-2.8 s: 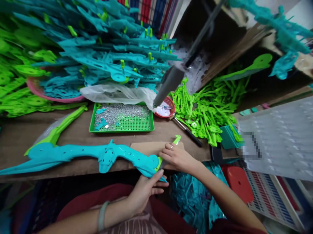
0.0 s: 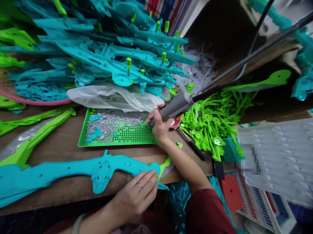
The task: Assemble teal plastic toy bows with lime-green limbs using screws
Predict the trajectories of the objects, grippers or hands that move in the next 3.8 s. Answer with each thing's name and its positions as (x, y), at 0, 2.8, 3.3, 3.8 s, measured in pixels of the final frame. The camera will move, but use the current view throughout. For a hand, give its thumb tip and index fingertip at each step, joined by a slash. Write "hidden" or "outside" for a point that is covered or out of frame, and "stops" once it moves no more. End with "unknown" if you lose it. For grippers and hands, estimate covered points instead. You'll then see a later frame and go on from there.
teal plastic bow body: (102, 172) hidden (103, 191) (101, 202)
grey electric screwdriver: (172, 108) hidden outside (102, 208)
lime-green limb with clear blade: (168, 162) (168, 162) (168, 162) (167, 170)

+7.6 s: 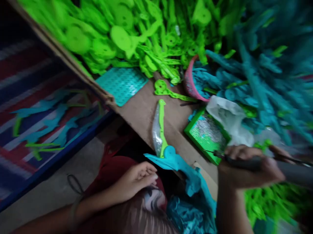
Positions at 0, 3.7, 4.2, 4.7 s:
teal plastic bow body: (192, 180) (198, 183) (201, 183) (198, 183)
grey electric screwdriver: (271, 168) (293, 157) (289, 156) (289, 156)
lime-green limb with clear blade: hidden (251, 199) (253, 203) (250, 206)
left hand: (155, 176)/(157, 175) (156, 155)/(152, 160) (158, 157)/(153, 157) (154, 157)/(151, 155)
right hand: (265, 157)/(242, 159) (239, 142)/(242, 136) (236, 141)/(240, 134) (237, 140)/(235, 135)

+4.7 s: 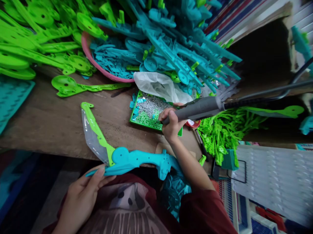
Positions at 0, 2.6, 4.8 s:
teal plastic bow body: (164, 164) (165, 164) (150, 160)
grey electric screwdriver: (195, 109) (187, 112) (191, 85)
lime-green limb with clear blade: (202, 160) (204, 156) (198, 175)
left hand: (102, 169)/(106, 165) (102, 165)/(113, 166) (167, 168)/(161, 155)
right hand: (170, 110)/(171, 106) (164, 105)/(170, 96) (215, 139)/(221, 130)

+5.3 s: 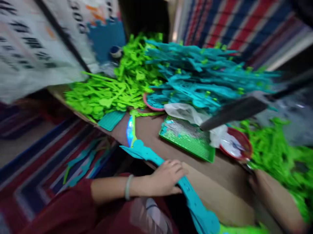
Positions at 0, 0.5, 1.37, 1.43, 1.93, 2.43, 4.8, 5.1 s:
teal plastic bow body: (175, 174) (171, 184) (174, 186) (174, 186) (171, 173) (175, 172) (175, 171) (176, 175)
small hammer with black handle: (240, 187) (203, 181) (151, 141) (148, 153) (204, 165) outside (310, 214) (310, 214)
lime-green limb with clear blade: (242, 229) hidden hidden hidden (251, 199) (248, 200) (248, 209) (250, 210)
lime-green limb with clear blade: (131, 130) (126, 141) (132, 140) (133, 140) (124, 136) hidden (126, 140) (129, 141)
left hand: (182, 192)/(185, 173) (171, 192)/(181, 188) unknown

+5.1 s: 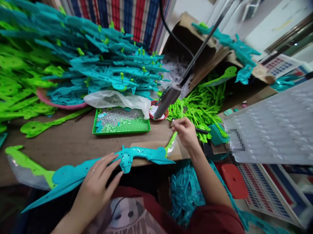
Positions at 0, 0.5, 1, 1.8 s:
lime-green limb with clear blade: (171, 143) (171, 140) stops
lime-green limb with clear blade: (28, 168) (41, 164) (43, 163) (33, 165)
left hand: (124, 172)/(126, 160) (139, 160)/(140, 164) (134, 162)/(133, 149) (136, 169)/(134, 150)
right hand: (170, 123)/(173, 124) (149, 156)/(147, 162) (149, 151)/(145, 153) (147, 153)/(144, 154)

